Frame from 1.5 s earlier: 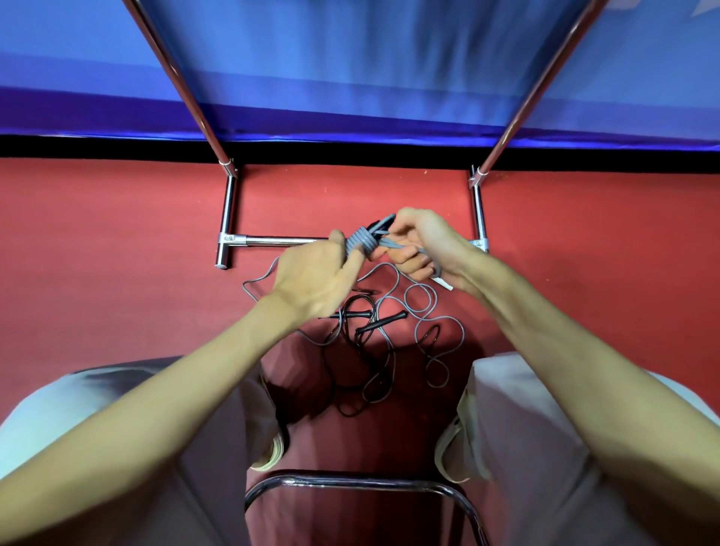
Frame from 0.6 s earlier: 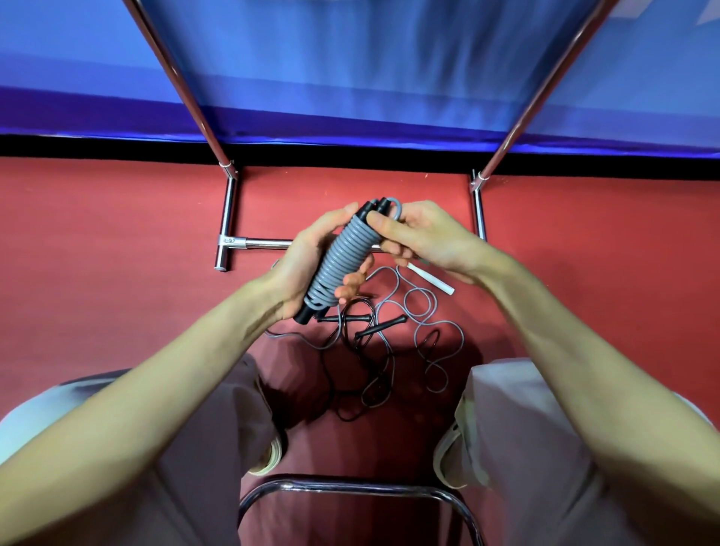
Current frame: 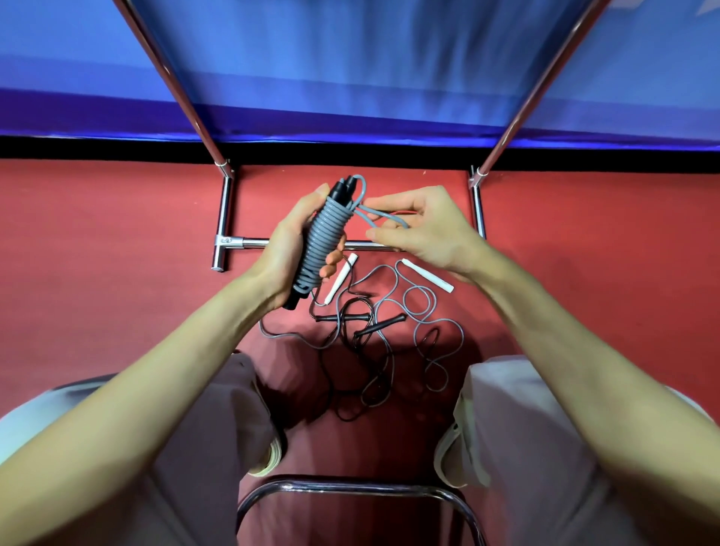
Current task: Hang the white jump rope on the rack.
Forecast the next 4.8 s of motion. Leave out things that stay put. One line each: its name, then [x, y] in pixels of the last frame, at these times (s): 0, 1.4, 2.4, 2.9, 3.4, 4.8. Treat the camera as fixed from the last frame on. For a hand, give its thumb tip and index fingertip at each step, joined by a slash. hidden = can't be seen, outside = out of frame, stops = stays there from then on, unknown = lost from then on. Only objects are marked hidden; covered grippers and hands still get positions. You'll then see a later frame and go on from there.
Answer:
gray coiled jump rope with black handles: [322, 242] [337, 222] [348, 243] [349, 255] [349, 257] [334, 266]
left hand: [328, 186]/[343, 236] [349, 214]/[326, 234] [386, 230]/[344, 197] [380, 237]/[348, 200] [378, 238]/[350, 191] [358, 229]/[370, 239]
right hand: [369, 236]/[365, 210] [366, 207]/[375, 193] [366, 207]/[362, 187] unknown

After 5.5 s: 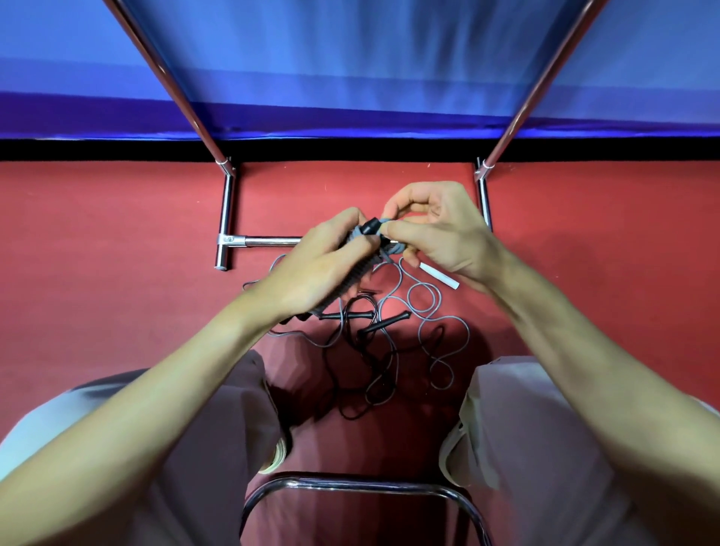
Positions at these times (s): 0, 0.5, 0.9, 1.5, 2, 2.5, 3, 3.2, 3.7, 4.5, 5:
gray coiled jump rope with black handles: [352, 261] [337, 235] [342, 240] [354, 247] [342, 258] [341, 249] [366, 312] [364, 312] [362, 272] hidden hidden
left hand: [381, 238]/[369, 249] [359, 235]/[344, 243] [366, 230]/[356, 242] [384, 258]/[354, 246] [369, 269]/[337, 257] [352, 259]/[330, 238] [358, 326]/[347, 301] [367, 327]/[351, 293] [387, 297]/[361, 251] unknown
right hand: [383, 229]/[387, 225] [377, 233]/[364, 224] [375, 227]/[372, 220] [371, 227]/[379, 219] [359, 255]/[363, 231] [360, 246]/[367, 226] [382, 298]/[384, 303] [390, 291]/[398, 298] [385, 240]/[372, 264] unknown

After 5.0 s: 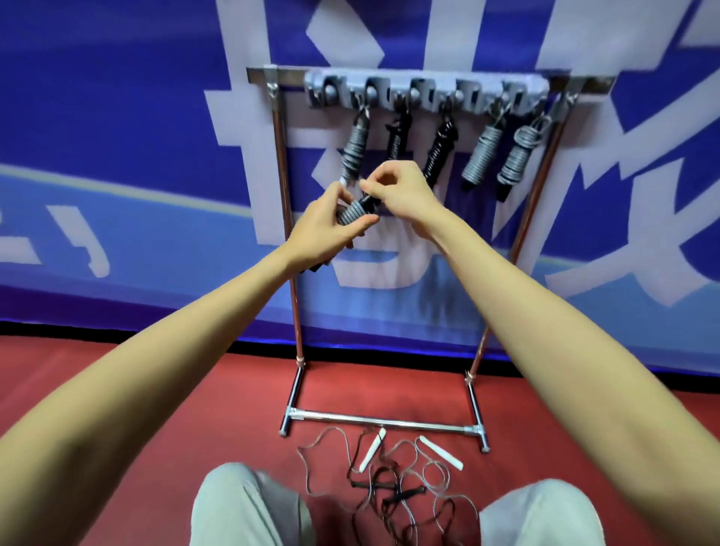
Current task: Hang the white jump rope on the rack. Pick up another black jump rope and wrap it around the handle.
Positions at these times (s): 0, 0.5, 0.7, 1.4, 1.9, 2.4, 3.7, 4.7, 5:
gray coiled jump rope with black handles: [349, 215] [301, 121] [306, 110] [308, 116] [314, 125] [317, 155] stops
black jump rope: [391, 498] [391, 498] [391, 498] [391, 498] [391, 498] [391, 498] [390, 494] [393, 426] [401, 406]
left hand: [379, 219]/[349, 212] [313, 135]/[299, 137] [310, 123]/[301, 119] [319, 124]/[310, 128] [327, 132]/[320, 140] [301, 231]/[303, 231] [388, 449]/[386, 449] [381, 322]/[389, 330] [381, 285]/[389, 294]
right hand: [361, 185]/[367, 192] [312, 91]/[318, 93] [315, 84]/[320, 86] [306, 90]/[311, 92] [321, 92]/[318, 101] [351, 221]/[346, 209] [409, 481]/[411, 463] [395, 404]/[403, 395] [382, 382]/[389, 400]

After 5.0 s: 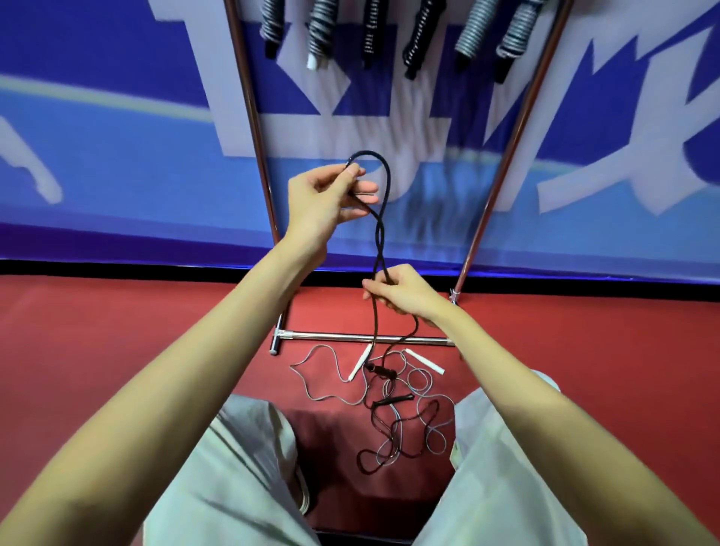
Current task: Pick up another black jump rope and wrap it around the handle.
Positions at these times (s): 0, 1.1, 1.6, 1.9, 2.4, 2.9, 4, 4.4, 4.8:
black jump rope: [379, 293] [378, 351] [361, 305] [340, 261] [361, 363] [360, 310] [329, 378] [330, 327] [307, 279]
left hand: [355, 165]/[365, 176] [395, 344]/[371, 324] [376, 241]/[342, 237] [352, 199]/[325, 207] [376, 342]/[356, 327] [368, 267]/[345, 266] [361, 337]/[339, 330] [367, 257]/[333, 258] [337, 204]/[303, 212]
right hand: [362, 282]/[369, 297] [409, 210]/[420, 199] [409, 299]/[386, 288] [374, 299]/[369, 299] [390, 159]/[382, 167] [408, 274]/[408, 273] [408, 160]/[407, 163] [396, 324]/[386, 313] [355, 343]/[350, 346]

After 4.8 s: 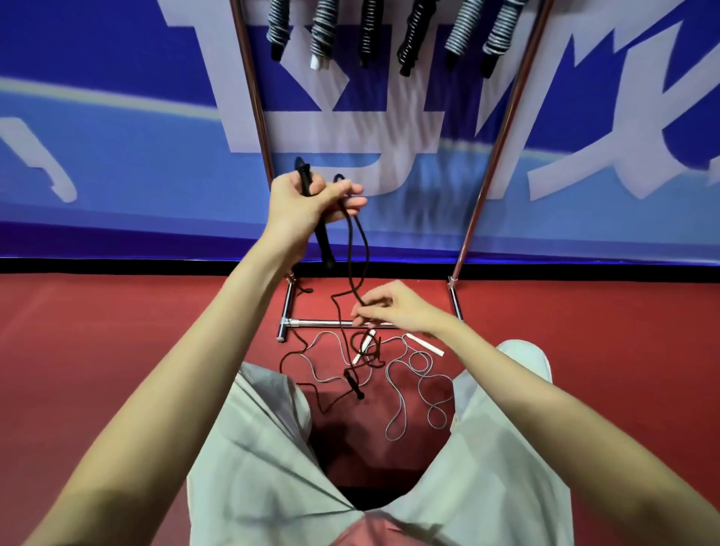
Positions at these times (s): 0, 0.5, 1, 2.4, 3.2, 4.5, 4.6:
black jump rope: [326, 236] [340, 309] [343, 281] [332, 308] [350, 297] [357, 285] [358, 286]
left hand: [344, 186]/[315, 192] [354, 286]/[343, 294] [364, 253]/[332, 249] [339, 317]/[341, 300] [364, 279]/[357, 276] [370, 263]/[377, 274] [373, 264]/[376, 277]
right hand: [361, 312]/[357, 317] [378, 182]/[369, 189] [409, 221]/[400, 220] [398, 231]/[408, 223] [435, 266]/[431, 277] [375, 265]/[374, 255] [378, 262]/[372, 260]

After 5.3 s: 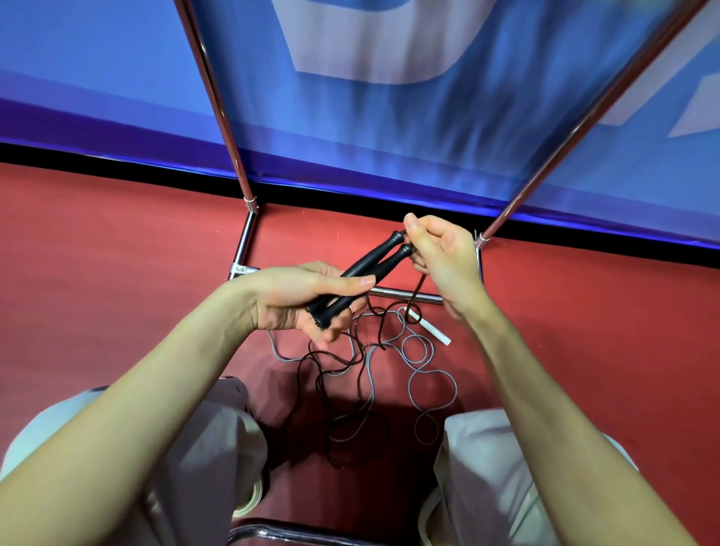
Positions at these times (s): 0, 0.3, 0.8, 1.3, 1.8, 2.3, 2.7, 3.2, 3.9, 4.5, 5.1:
black jump rope: [360, 279] [380, 255] [323, 160] [284, 219] [336, 257] [366, 291] [378, 346] [398, 365] [331, 228] [388, 270] [372, 255]
left hand: [376, 283]/[357, 311] [396, 266]/[373, 290] [334, 142]/[334, 181] [309, 200]/[282, 227] [335, 277]/[328, 277] [366, 244]/[353, 303] [386, 374]/[355, 365] [404, 399]/[364, 387] [336, 209]/[323, 245] [380, 268]/[364, 285] [364, 254]/[368, 283]
right hand: [406, 217]/[405, 242] [430, 200]/[410, 231] [375, 235]/[369, 281] [329, 305]/[324, 298] [380, 270]/[364, 266] [386, 275]/[373, 278] [378, 320]/[369, 319] [399, 324]/[418, 326] [354, 282]/[349, 298] [400, 279]/[391, 302] [381, 274]/[376, 294]

